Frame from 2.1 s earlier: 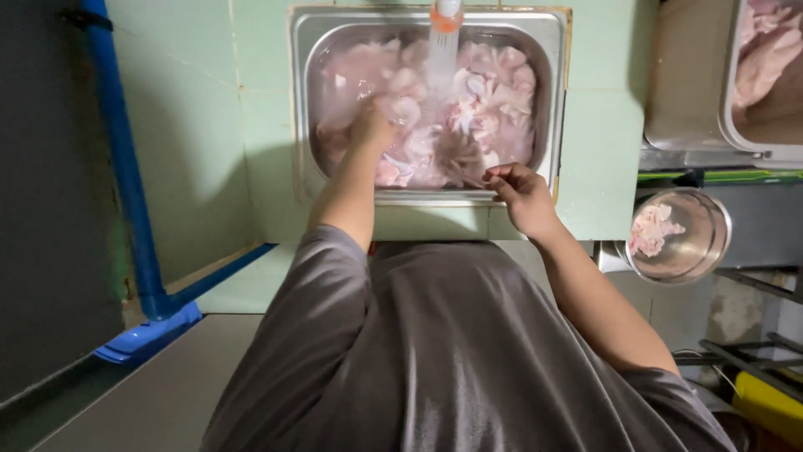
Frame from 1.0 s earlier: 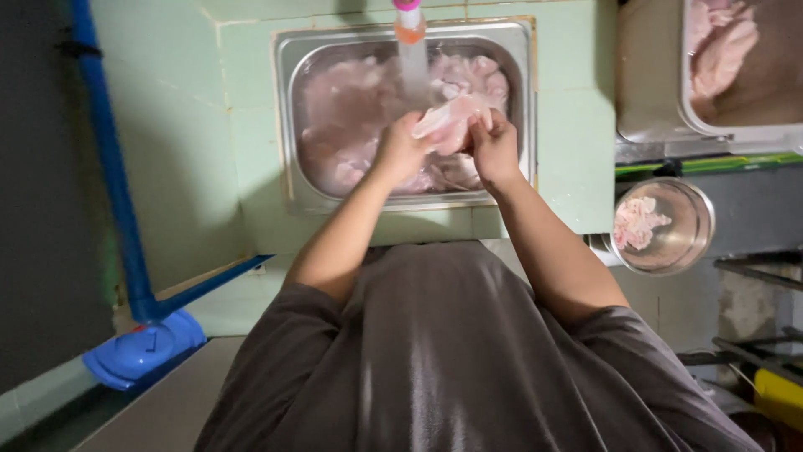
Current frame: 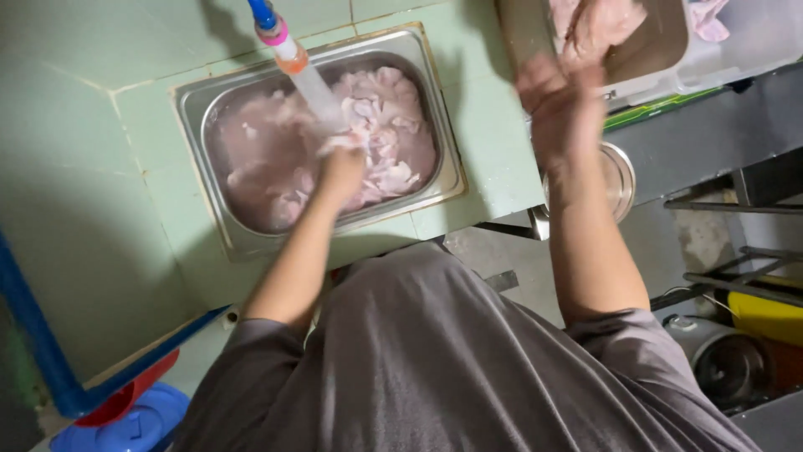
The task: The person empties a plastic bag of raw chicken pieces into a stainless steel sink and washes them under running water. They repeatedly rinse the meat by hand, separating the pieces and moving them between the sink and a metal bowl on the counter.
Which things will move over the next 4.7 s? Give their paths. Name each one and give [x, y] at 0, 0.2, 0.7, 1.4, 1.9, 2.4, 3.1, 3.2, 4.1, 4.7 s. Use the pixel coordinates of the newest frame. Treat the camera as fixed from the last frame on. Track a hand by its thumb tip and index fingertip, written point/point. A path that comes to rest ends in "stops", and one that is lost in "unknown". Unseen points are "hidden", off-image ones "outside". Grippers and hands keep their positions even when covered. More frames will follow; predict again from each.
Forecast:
thin white strip of chicken fat: [339, 143] [466, 151] [616, 173] hidden hidden hidden hidden hidden hidden hidden
left hand: [357, 151]/[362, 157] [460, 163]/[484, 144] [328, 179]/[313, 163] [319, 188]/[302, 184] [301, 193]/[292, 173] [292, 202]/[274, 180] [324, 186]/[318, 178] [309, 191]/[303, 165] [370, 196]/[367, 182] [335, 210]/[329, 198]
right hand: [571, 52]/[555, 49] [488, 133]/[468, 139] [590, 183]/[632, 161] [463, 168]/[460, 164] [350, 183]/[349, 178] [339, 186]/[337, 151] [378, 158]/[378, 138] [380, 161]/[373, 138] [408, 154]/[421, 166] [377, 174]/[383, 179]

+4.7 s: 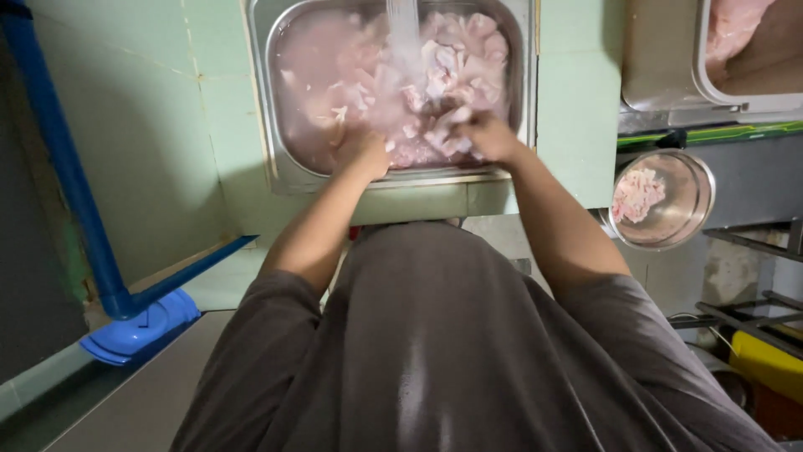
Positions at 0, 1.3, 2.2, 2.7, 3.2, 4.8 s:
pale flap of chicken skin: [449, 129] [448, 149] hidden hidden hidden hidden
left hand: [386, 160]/[381, 146] [421, 93]/[419, 78] [555, 50]/[570, 17] [427, 140]/[393, 119] [380, 136]/[371, 126] outside
right hand: [445, 133]/[446, 140] [454, 123]/[455, 121] unknown

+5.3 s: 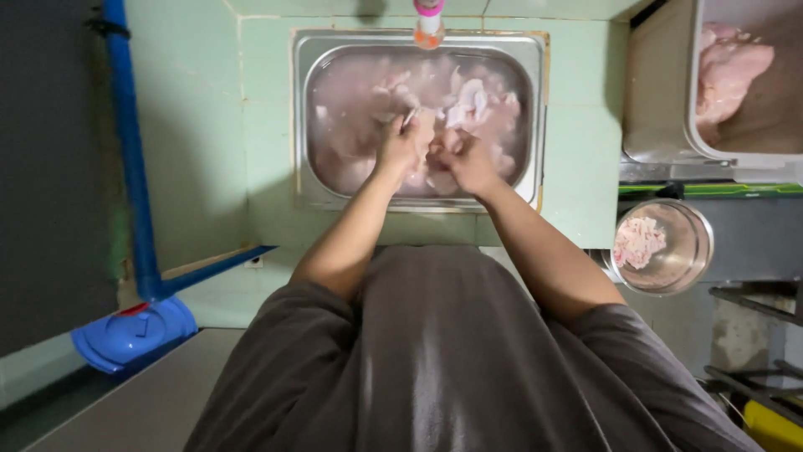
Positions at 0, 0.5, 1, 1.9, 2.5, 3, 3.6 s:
pink raw chicken fillet: [427, 136] [436, 147] [465, 147] [661, 117] [727, 86] stops
long white strip of chicken fat: hidden hidden [443, 133] [362, 95] [598, 180] [662, 246] hidden
small pale chicken piece: hidden hidden hidden hidden hidden [470, 93] [455, 119]
left hand: [417, 120]/[417, 124] [418, 116]/[426, 122] [461, 141]/[454, 141] [388, 106]/[381, 118] [554, 196]/[581, 161] [471, 136]/[480, 116] [447, 122]/[457, 104]
right hand: [441, 155]/[442, 161] [438, 130]/[445, 138] [462, 137]/[470, 132] [675, 118]/[675, 100] [632, 202]/[641, 194] [662, 247]/[659, 247] [613, 211]/[610, 208]

